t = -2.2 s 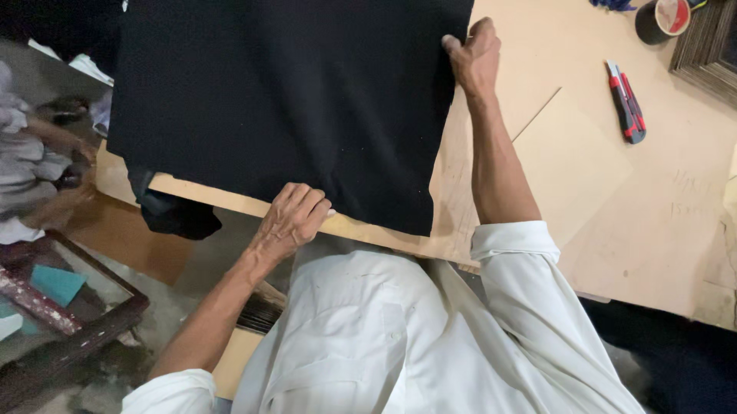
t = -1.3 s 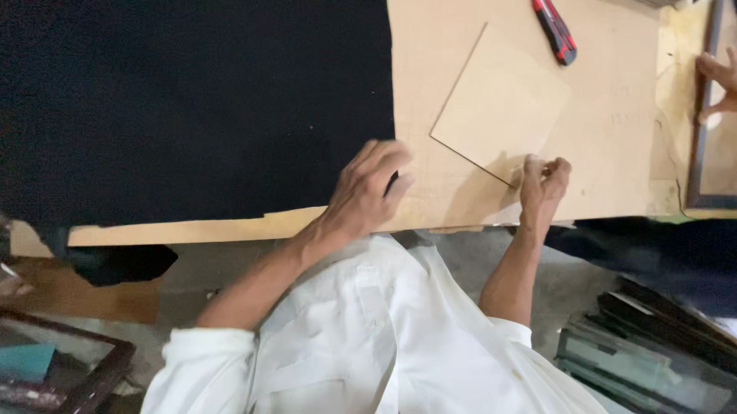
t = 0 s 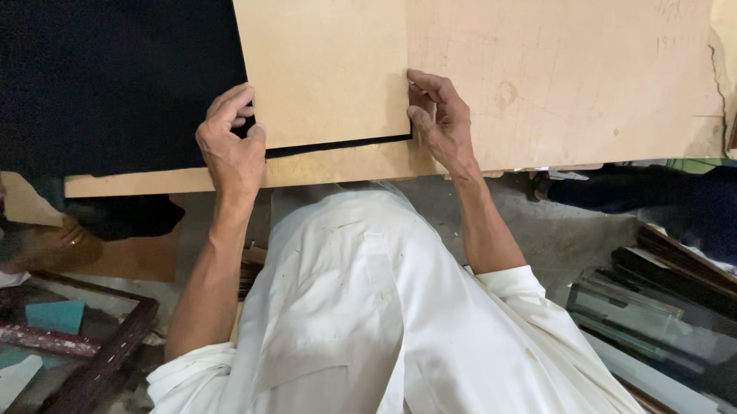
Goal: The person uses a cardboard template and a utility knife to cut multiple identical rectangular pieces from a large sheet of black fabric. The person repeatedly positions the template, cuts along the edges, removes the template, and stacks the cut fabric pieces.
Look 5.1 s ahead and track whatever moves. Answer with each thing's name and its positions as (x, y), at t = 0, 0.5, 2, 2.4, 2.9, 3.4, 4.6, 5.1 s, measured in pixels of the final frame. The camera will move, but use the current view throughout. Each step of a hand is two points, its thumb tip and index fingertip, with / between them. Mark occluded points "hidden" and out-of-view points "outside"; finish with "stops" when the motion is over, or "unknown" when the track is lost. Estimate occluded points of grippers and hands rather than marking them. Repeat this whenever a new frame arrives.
red and black utility knife: hidden hidden outside (301, 29) (199, 17) (186, 6) (213, 105) (247, 191)
left hand: (257, 127)/(254, 89) (254, 130)/(250, 92) (204, 111)/(195, 77) (224, 80)/outside (231, 87)/outside (226, 84)/outside unknown
right hand: (412, 112)/(415, 76) (408, 115)/(408, 82) outside (339, 62)/(356, 20) (257, 60)/(252, 7) (251, 55)/outside (267, 143)/(258, 100) (284, 221)/(282, 188)

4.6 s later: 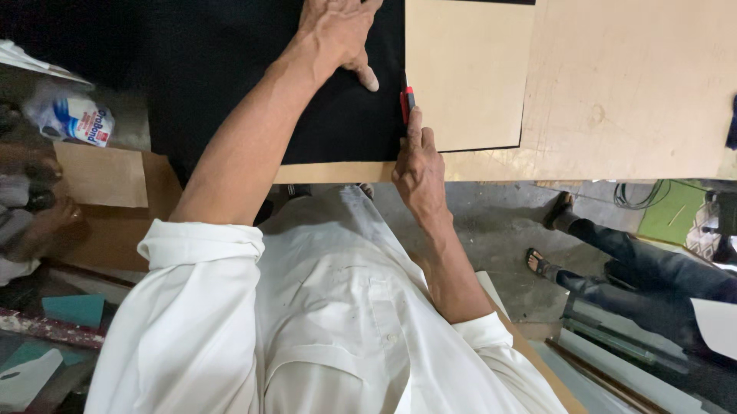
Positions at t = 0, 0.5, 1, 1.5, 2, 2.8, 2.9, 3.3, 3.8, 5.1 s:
square cardboard template: (468, 76) (468, 76) (468, 76) (468, 76) (468, 76) (468, 76) (468, 76) (468, 76) (468, 76) (501, 94)
red and black utility knife: (409, 109) (410, 183) (533, 150) outside outside outside outside outside (567, 3) (626, 2)
right hand: (407, 145)/(419, 107) (408, 215)/(420, 185) (526, 176)/(545, 155) outside outside outside outside outside (616, 3)/outside (544, 103)/(547, 92)

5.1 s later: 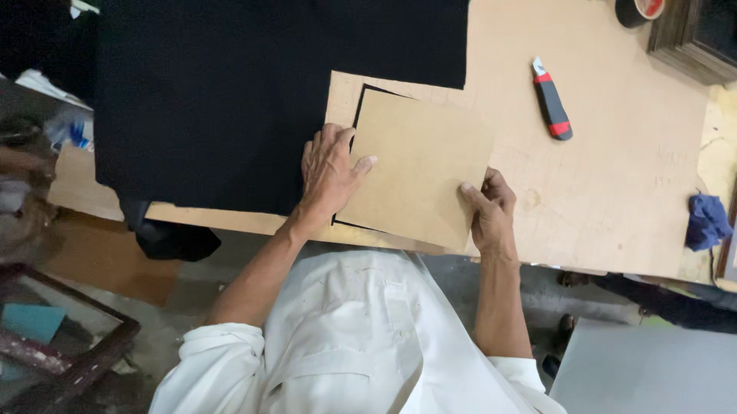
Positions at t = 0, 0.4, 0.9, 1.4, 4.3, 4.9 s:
square cardboard template: (417, 170) (415, 170) (413, 175) (347, 143) (325, 107) (325, 107)
black fabric square: (362, 101) (362, 101) (457, 140) outside hidden (584, 213)
left hand: (373, 162)/(354, 133) (424, 152)/(421, 103) (430, 92)/(409, 99) (343, 46)/(330, 60) (641, 180)/(631, 108) (547, 187)/(558, 145)
right hand: (463, 184)/(468, 173) (462, 189)/(464, 167) (432, 167)/(455, 149) outside outside (617, 195)/(648, 170)

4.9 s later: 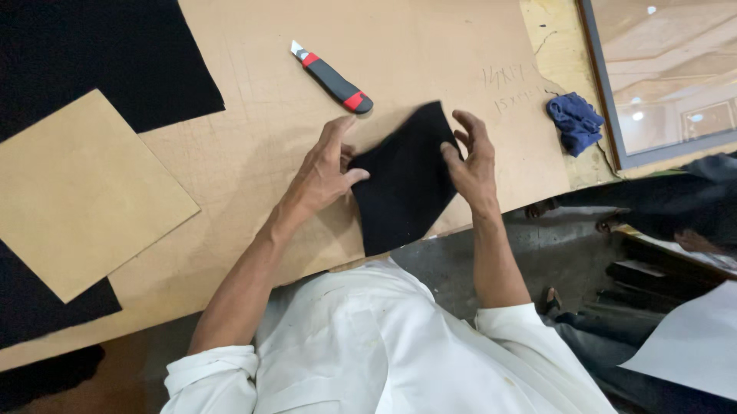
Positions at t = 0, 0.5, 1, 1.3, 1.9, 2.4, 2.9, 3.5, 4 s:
red and black utility knife: (334, 80) (342, 62) (498, 66) (505, 72) stops
black fabric square: (403, 182) (393, 186) (354, 139) stops
black fabric square: hidden hidden hidden hidden hidden hidden hidden (345, 111) (346, 129)
left hand: (364, 170)/(351, 124) (338, 162)/(337, 156) (309, 130)/(297, 97) (309, 135)/(295, 86) (311, 140)/(296, 90) (312, 135)/(298, 88) (317, 137)/(300, 92) (311, 127)/(302, 99) (310, 116)/(297, 123)
right hand: (439, 145)/(453, 108) (366, 83)/(354, 54) (498, 74)/(513, 53) outside outside unknown

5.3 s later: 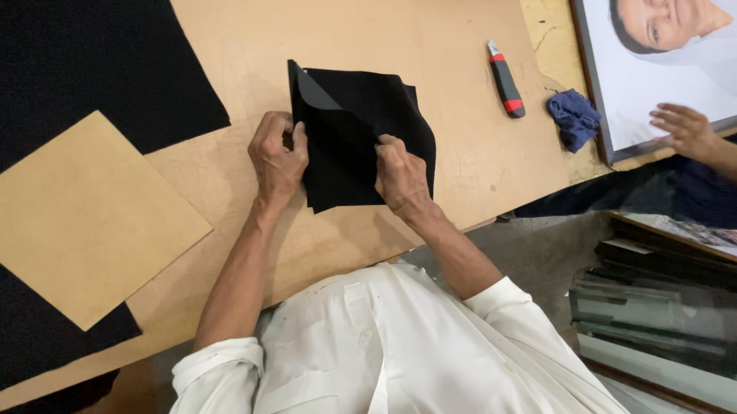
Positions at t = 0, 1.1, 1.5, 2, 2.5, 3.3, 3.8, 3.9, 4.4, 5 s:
black fabric square: (363, 138) (374, 138) (369, 165) (369, 165) (369, 165) (369, 165) (369, 165) (369, 165) (369, 165) hidden
black fabric square: hidden hidden hidden outside outside (408, 99) (412, 94) (406, 105) (379, 137) (377, 142)
left hand: (300, 126)/(292, 129) (318, 128)/(306, 118) (319, 127)/(321, 96) (315, 128)/(316, 99) (318, 128)/(318, 97) (361, 122)/(345, 123) (352, 117)/(346, 124) (341, 128)/(333, 134) (312, 165)/(313, 149) (342, 151)/(327, 138)
right hand: (389, 149)/(386, 140) (424, 165)/(434, 137) (474, 46)/(491, 28) outside outside (455, 128)/(489, 116) (469, 111)/(476, 110) (461, 126)/(468, 121) (424, 168)/(446, 145) outside

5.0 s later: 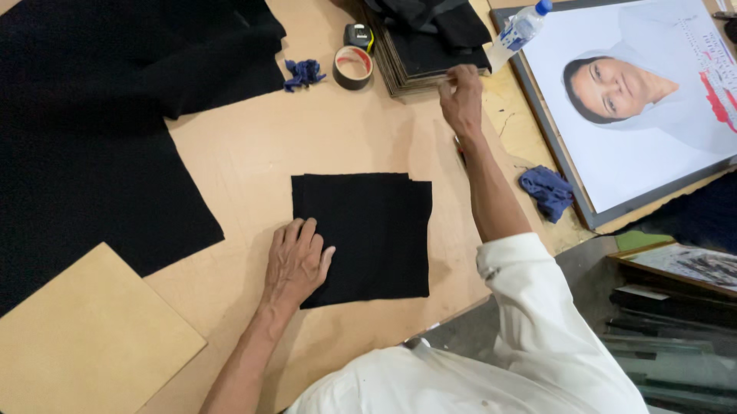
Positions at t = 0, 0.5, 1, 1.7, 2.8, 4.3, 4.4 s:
black fabric square: hidden (454, 17) (508, 106) (485, 211) (372, 231) (366, 237) (366, 237)
left hand: (332, 250)/(317, 239) (330, 251)/(314, 238) (331, 250)/(314, 235) (392, 210)/(433, 223) (333, 248)/(318, 203) (323, 252)/(319, 231) (328, 253)/(321, 231)
right hand: (439, 74)/(448, 68) outside/(486, 5) (572, 69)/(570, 82) (502, 181)/(510, 140) (431, 251)/(432, 230) unknown

